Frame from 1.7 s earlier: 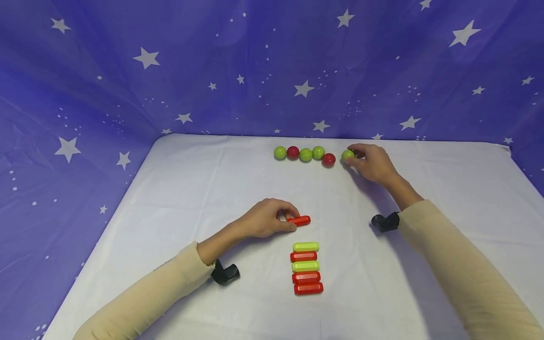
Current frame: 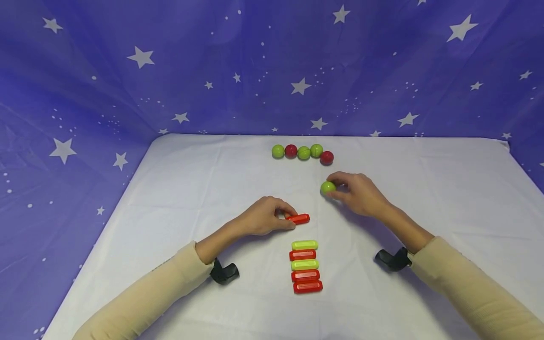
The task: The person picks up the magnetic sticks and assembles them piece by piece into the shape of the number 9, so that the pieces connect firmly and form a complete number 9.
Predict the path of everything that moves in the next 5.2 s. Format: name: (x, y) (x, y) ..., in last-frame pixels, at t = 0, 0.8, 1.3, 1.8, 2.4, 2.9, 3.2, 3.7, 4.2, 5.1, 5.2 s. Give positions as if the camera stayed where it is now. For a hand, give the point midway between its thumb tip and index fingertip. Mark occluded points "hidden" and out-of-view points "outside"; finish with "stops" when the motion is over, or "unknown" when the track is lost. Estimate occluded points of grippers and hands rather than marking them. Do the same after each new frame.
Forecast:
red magnetic stick: (298, 219) (298, 217) (295, 214) (295, 201) (302, 190) (310, 188) stops
left hand: (294, 223) (294, 222) (292, 216) (291, 204) (299, 191) (307, 189) stops

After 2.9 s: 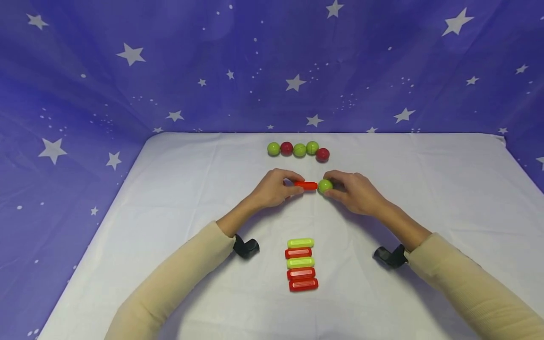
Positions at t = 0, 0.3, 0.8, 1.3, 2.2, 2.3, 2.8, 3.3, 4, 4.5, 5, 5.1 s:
left hand: (303, 187) (304, 186) (303, 185) (303, 185) (303, 185) (302, 184) (278, 163) (268, 144) (273, 149) stops

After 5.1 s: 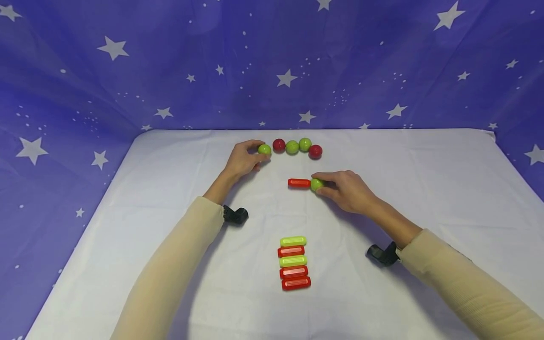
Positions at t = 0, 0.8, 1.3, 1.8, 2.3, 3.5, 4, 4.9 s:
green magnetic ball: (264, 151) (269, 166) (276, 180) (278, 182) stops
left hand: (265, 150) (270, 167) (278, 181) (280, 183) (281, 183) (282, 183) (280, 183) (287, 235)

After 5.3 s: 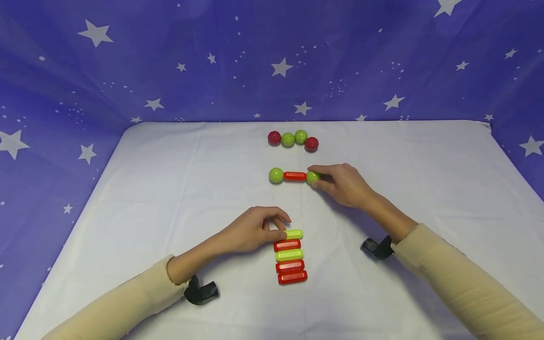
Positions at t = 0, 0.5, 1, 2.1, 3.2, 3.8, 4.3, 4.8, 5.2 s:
yellow-green magnetic stick: (290, 234) (281, 222) (275, 213) (271, 204) (275, 194) stops
left hand: (286, 232) (276, 219) (274, 212) (273, 206) (274, 190) stops

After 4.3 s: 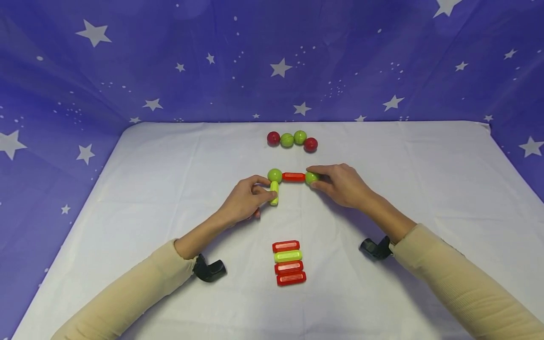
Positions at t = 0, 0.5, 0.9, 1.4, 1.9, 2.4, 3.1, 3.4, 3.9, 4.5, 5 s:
red magnetic ball: (274, 139) (274, 139) (274, 139) (274, 139) (274, 139) (274, 139) (272, 140) (271, 140) (269, 141) (266, 143) (263, 147)
left hand: (272, 191) (272, 191) (272, 190) (269, 187) (261, 159) (263, 137) (272, 138) (271, 137) (270, 139) (266, 141) (265, 146)

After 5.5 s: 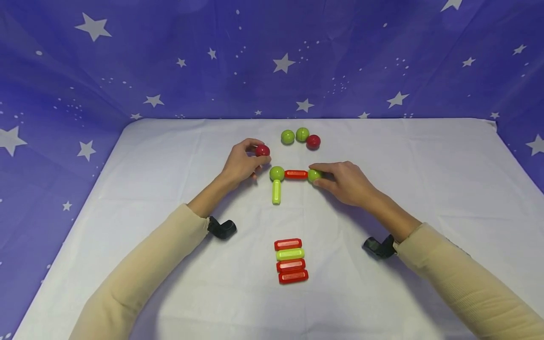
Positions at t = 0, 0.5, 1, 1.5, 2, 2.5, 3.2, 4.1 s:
red magnetic ball: (263, 152) (262, 162) (263, 172) (268, 184) (271, 197) (272, 203) (273, 209) (276, 208)
left hand: (265, 152) (265, 161) (266, 171) (270, 186) (273, 201) (274, 207) (273, 212) (282, 211)

